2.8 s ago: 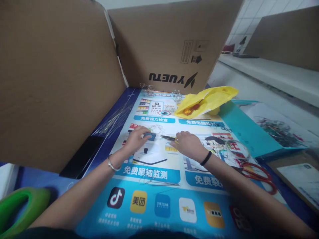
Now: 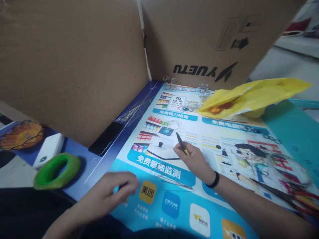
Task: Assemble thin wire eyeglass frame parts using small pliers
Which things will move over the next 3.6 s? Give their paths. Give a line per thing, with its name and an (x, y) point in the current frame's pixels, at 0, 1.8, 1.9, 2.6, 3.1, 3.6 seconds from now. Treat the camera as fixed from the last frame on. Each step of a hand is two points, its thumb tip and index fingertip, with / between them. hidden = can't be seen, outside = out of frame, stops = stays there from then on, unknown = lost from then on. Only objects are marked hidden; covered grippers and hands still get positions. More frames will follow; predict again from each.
small yellow-handled pliers: (182, 145) (190, 136) (190, 136) (189, 136) (191, 135) (194, 130)
short thin wire piece: (94, 161) hidden hidden (96, 158) (160, 135) (183, 134)
left hand: (130, 195)/(131, 198) (92, 154)/(93, 156) unknown
right hand: (175, 149)/(175, 152) (180, 142)/(182, 141) (180, 142)/(182, 142) (179, 143)/(181, 142) (181, 140)/(182, 140) (185, 136)/(185, 136)

